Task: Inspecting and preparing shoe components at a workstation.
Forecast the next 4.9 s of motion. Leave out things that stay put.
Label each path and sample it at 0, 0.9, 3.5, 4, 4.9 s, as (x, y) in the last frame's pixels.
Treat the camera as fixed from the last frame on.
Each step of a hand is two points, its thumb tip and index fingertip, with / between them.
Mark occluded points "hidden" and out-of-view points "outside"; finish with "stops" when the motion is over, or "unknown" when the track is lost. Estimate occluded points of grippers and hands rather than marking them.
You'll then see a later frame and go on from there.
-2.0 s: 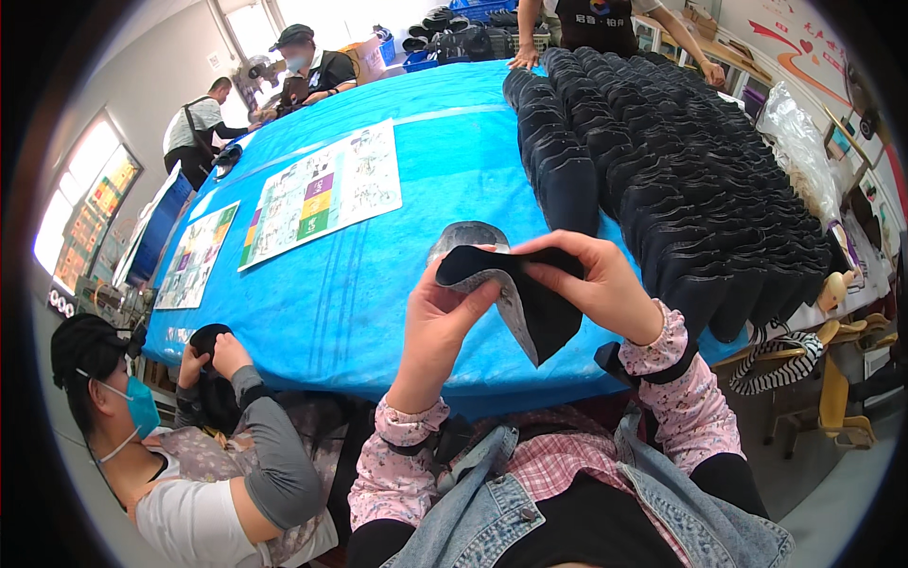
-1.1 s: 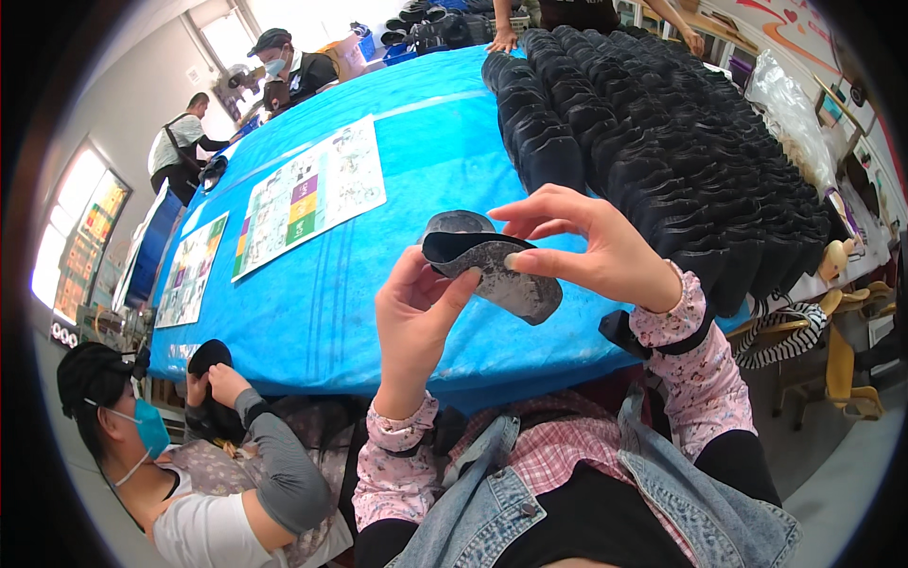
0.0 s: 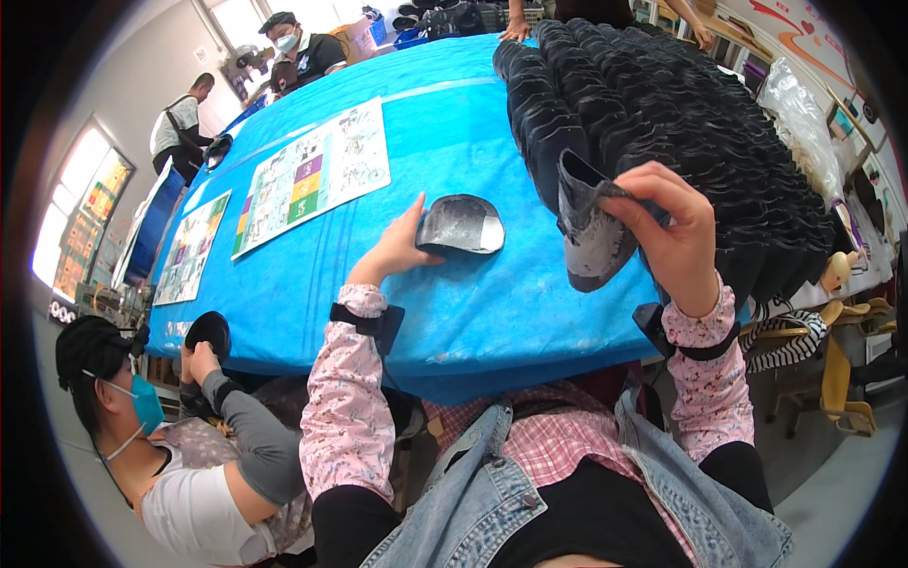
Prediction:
black leather heel lining with grey backing: (592, 227) (611, 183) hidden hidden (513, 316)
black curved shoe heel piece: (461, 227) (562, 223) (622, 236) (604, 232) (479, 287)
left hand: (438, 265)/(420, 191) (605, 273)/(510, 149) unknown
right hand: (606, 205)/(607, 191) (620, 190)/(618, 177) (621, 204)/(612, 201) (612, 205)/(610, 193) (493, 301)/(501, 291)

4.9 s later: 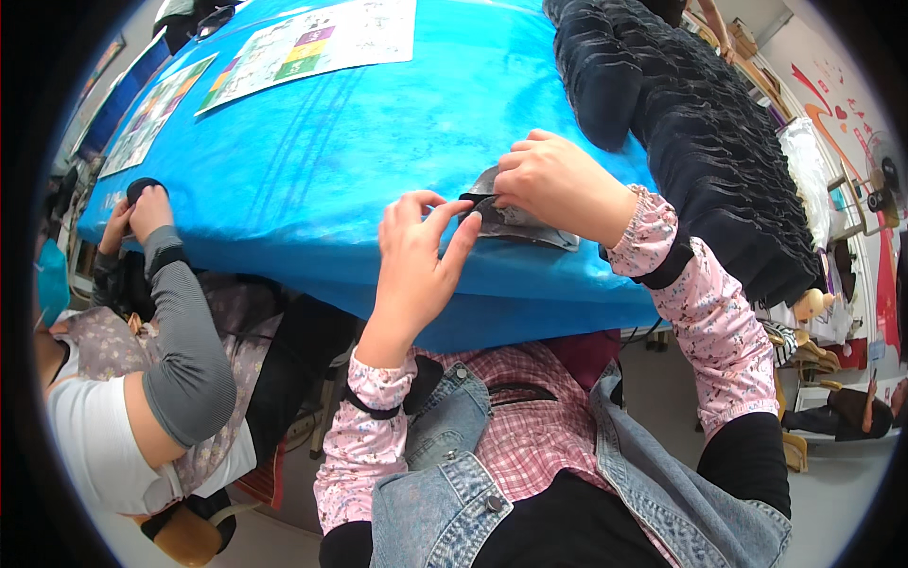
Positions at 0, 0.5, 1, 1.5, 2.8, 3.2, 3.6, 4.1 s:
black leather heel lining with grey backing: (522, 224) (531, 230) (525, 150) (559, 62) (562, 108) (522, 198) (508, 245) (502, 265)
black curved shoe heel piece: (485, 185) (493, 183) (500, 181) (510, 140) (515, 168) (507, 226) (515, 206) (503, 212)
left hand: (480, 230)/(459, 198) (487, 212)/(494, 178) (468, 182)/(472, 174) (493, 151)/(519, 162) (493, 172)/(516, 173) (454, 192)/(458, 181) (451, 225)/(449, 168) (466, 226)/(462, 216)
right hand: (502, 202)/(514, 194) (504, 202)/(512, 196) (591, 92)/(576, 68) (648, 78)/(618, 43) (587, 156)/(597, 123) (590, 233)/(602, 219) (590, 249)/(578, 223) (543, 241)/(555, 234)

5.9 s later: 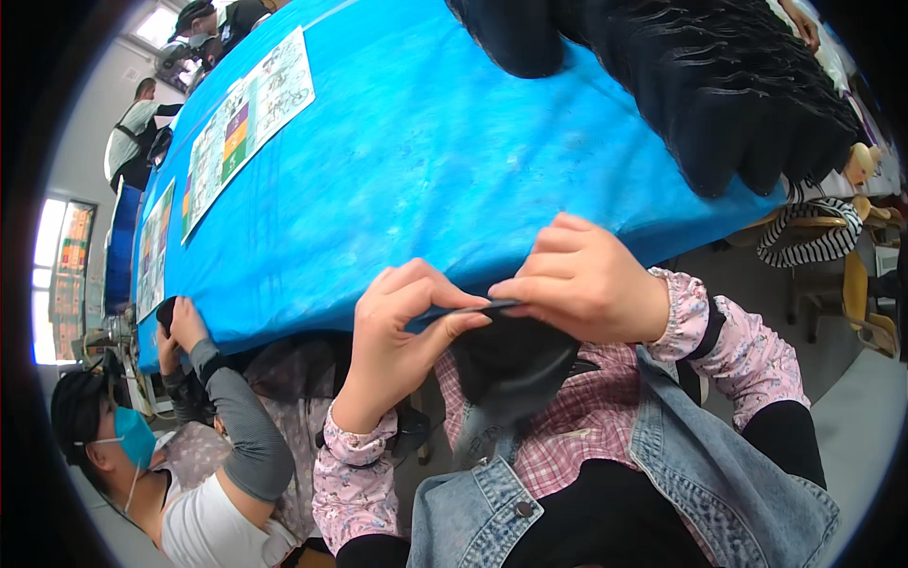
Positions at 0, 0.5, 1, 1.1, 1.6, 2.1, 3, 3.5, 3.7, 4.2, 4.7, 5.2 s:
black leather heel lining with grey backing: (514, 358) (523, 328) (455, 218) (465, 237) (478, 305) (473, 294) (471, 302) (479, 303) (483, 310) (477, 341) (490, 367) (494, 359)
black curved shoe heel piece: hidden hidden hidden hidden hidden hidden hidden hidden (432, 231) (440, 267) (456, 304) hidden
left hand: (468, 314)/(456, 306) (445, 312)/(434, 308) (481, 286)/(423, 244) (513, 328)/(446, 249) (415, 255)/(402, 232) (459, 303)/(383, 263) (411, 267)/(391, 234) (414, 274)/(406, 273) (440, 297)/(411, 281) (392, 300)/(389, 280) (430, 319)/(422, 299) (448, 284)/(433, 295)
right hand: (526, 311)/(512, 289) (541, 253)/(554, 259) (511, 303)/(501, 202) (518, 262)/(498, 205) (504, 280)/(482, 234) (501, 254)/(485, 230) (491, 247)/(486, 234) (485, 250)/(474, 235) (493, 240)/(475, 230) (517, 256)/(503, 242) (521, 286)/(475, 275) (502, 290)/(505, 279)

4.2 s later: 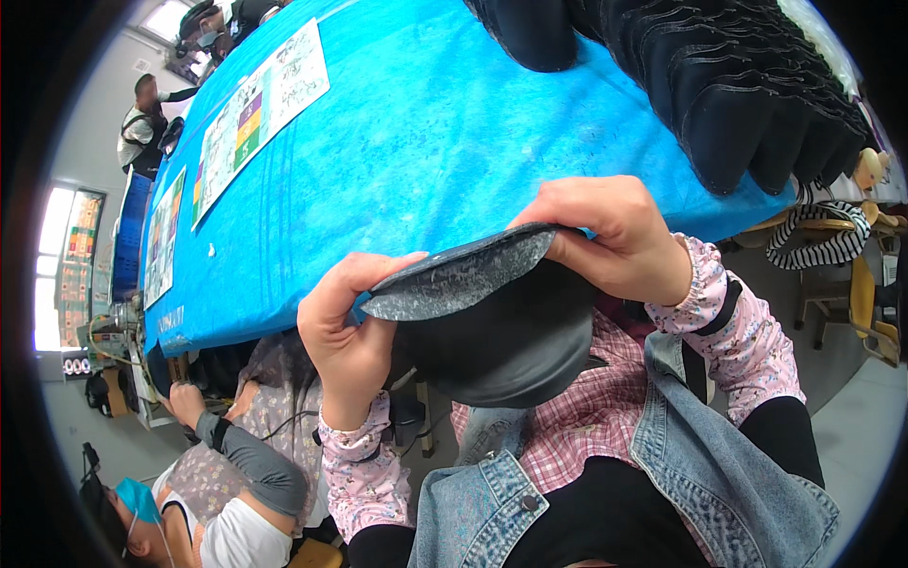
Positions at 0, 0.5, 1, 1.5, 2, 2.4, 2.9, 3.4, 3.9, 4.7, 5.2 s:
black leather heel lining with grey backing: (492, 327) (505, 354) (509, 347) (483, 317) (482, 317) (484, 366) (479, 360) (433, 260) (484, 329) (436, 262) (383, 233)
black curved shoe heel piece: (457, 253) (474, 290) hidden hidden hidden hidden hidden hidden hidden hidden hidden
left hand: (406, 285)/(405, 265) (444, 305)/(438, 284) (463, 271)/(448, 282) (482, 317)/(404, 196) (450, 268)/(427, 274) (417, 268)/(490, 293) (405, 278)/(490, 279) (330, 302)/(402, 230) (359, 331)/(464, 284) (348, 245)/(426, 202) (300, 269)/(333, 202)
right hand: (533, 244)/(520, 230) (537, 274)/(492, 260) (518, 278)/(520, 267) (513, 260)/(530, 258) (499, 272)/(510, 268) (480, 307)/(533, 273) (483, 293)/(513, 273) (463, 429)/(423, 265) (499, 306)/(517, 278) (514, 163)/(488, 115) (506, 327)/(474, 242)

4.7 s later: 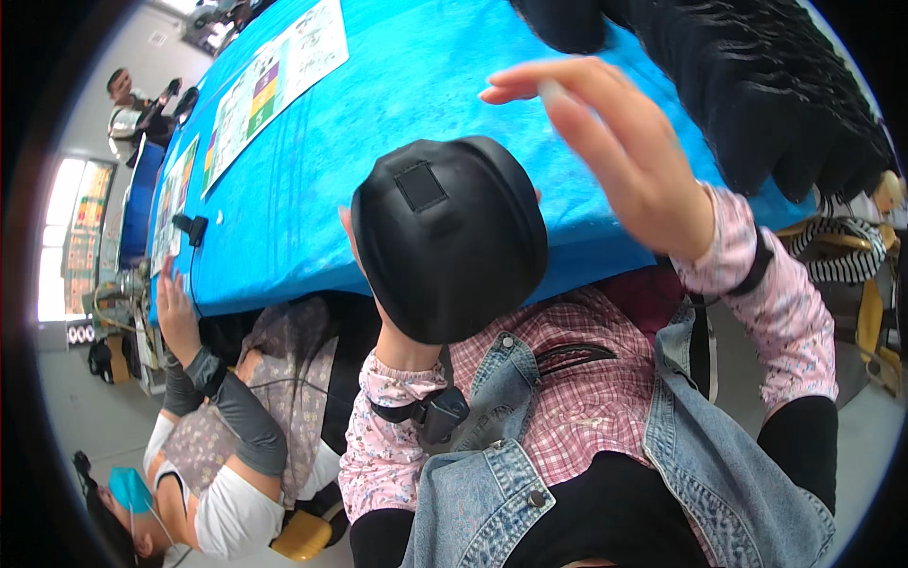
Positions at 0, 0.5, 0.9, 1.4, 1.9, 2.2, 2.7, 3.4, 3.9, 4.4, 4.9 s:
black leather heel lining with grey backing: (448, 237) (395, 204) (409, 197) (408, 215) (415, 171) hidden hidden hidden hidden hidden hidden
black curved shoe heel piece: hidden hidden hidden hidden (419, 213) (484, 166) (486, 163) (576, 15) stops
left hand: (358, 214)/(442, 175) (306, 237)/(345, 169) (352, 238)/(307, 198) (302, 271)/(343, 177) (335, 229)/(389, 153) (405, 201)/(378, 135) (377, 176)/(402, 169) (448, 219)/(458, 177) (478, 235)/(496, 204) (468, 218)/(453, 163) (601, 288)/(625, 244)
right hand: (540, 137)/(513, 87) (516, 311)/(489, 219) (498, 399)/(424, 366) (472, 183)/(465, 162) (516, 207)/(503, 124) (521, 193)/(500, 166) (512, 195)/(503, 171) (639, 23)/(615, 32) (554, 5)/outside (507, 389)/(468, 318) (531, 410)/(501, 366)

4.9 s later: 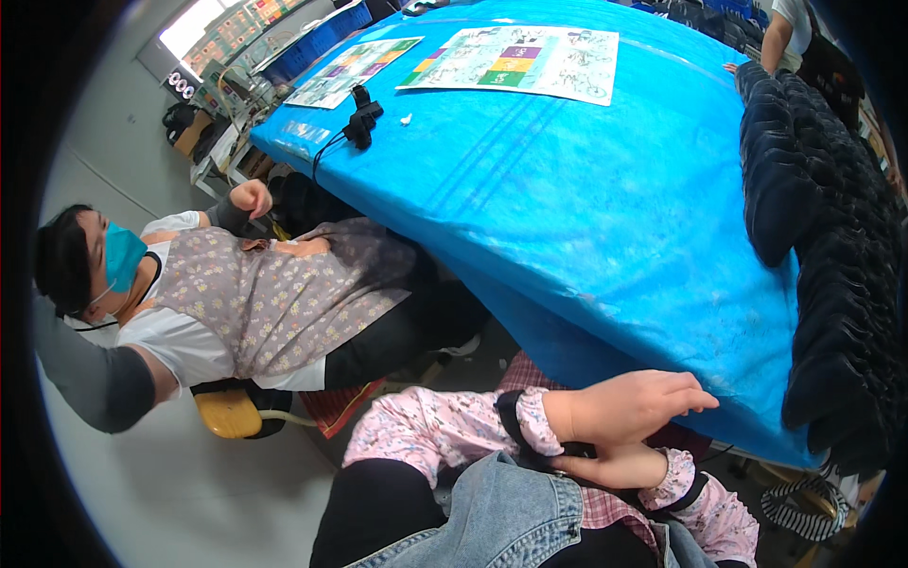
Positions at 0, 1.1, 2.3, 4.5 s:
left hand: (674, 420)/(713, 400) (665, 454)/(683, 437) (613, 515)/(622, 493) (459, 419)/(457, 436)
right hand: (555, 474)/(551, 425) (683, 443)/(725, 336) (663, 460)/(660, 438) (646, 528)/(639, 534)

